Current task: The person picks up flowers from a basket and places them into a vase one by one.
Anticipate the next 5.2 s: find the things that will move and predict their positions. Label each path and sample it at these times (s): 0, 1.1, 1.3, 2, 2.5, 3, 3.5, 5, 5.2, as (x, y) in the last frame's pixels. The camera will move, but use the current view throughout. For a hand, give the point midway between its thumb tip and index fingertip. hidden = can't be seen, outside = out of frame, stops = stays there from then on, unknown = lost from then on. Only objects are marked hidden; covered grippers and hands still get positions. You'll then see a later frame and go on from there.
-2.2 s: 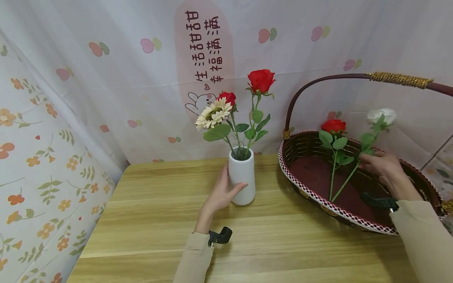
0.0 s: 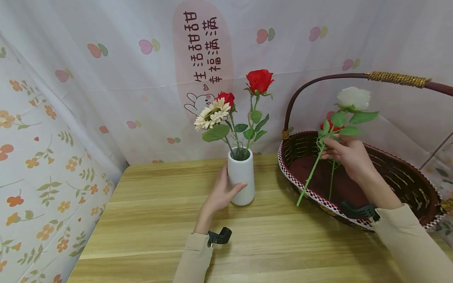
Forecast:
white rose: (334, 131) (304, 119) (306, 112) (321, 88) (318, 88) (304, 95) (292, 106) (271, 119) (269, 119)
right hand: (327, 137) (296, 134) (297, 124) (305, 100) (302, 98) (292, 106) (279, 117) (259, 132) (259, 132)

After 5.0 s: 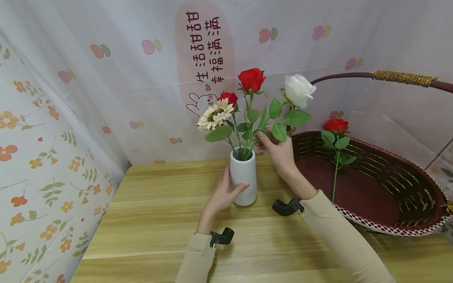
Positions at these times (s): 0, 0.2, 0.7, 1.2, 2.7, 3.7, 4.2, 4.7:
right hand: (262, 132) (261, 132) (261, 134) (261, 132) (255, 140) (260, 140) (265, 142) (276, 143)

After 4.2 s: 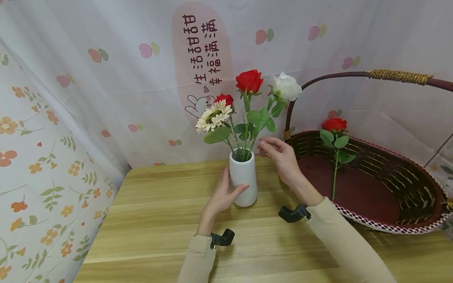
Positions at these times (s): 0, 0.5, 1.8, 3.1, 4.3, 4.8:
right hand: (264, 142) (275, 143) (303, 137) (340, 134) (343, 152) unknown

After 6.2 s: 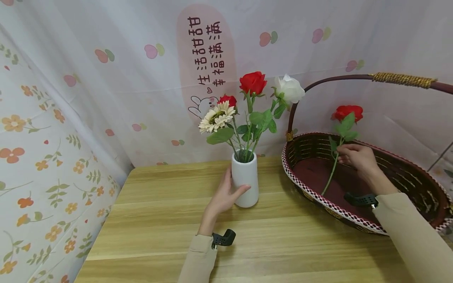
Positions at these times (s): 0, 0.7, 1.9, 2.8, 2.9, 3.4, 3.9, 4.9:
red rose: (342, 138) (342, 129) (336, 123) (332, 123) (333, 122) (332, 117) (319, 116) (291, 120)
right hand: (340, 147) (340, 135) (333, 130) (323, 128) (324, 126) (322, 119) (308, 119) (281, 129)

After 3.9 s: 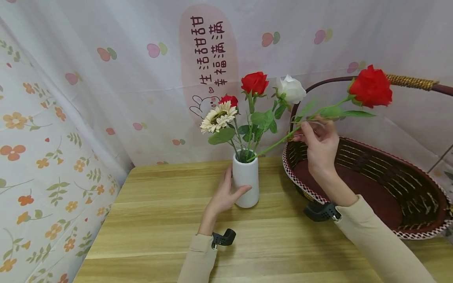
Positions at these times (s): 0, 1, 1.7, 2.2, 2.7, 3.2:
red rose: (321, 117) (292, 121) (277, 121) (270, 124) (269, 124) hidden
right hand: (310, 120) (282, 129) (268, 134) (264, 140) (264, 142) unknown

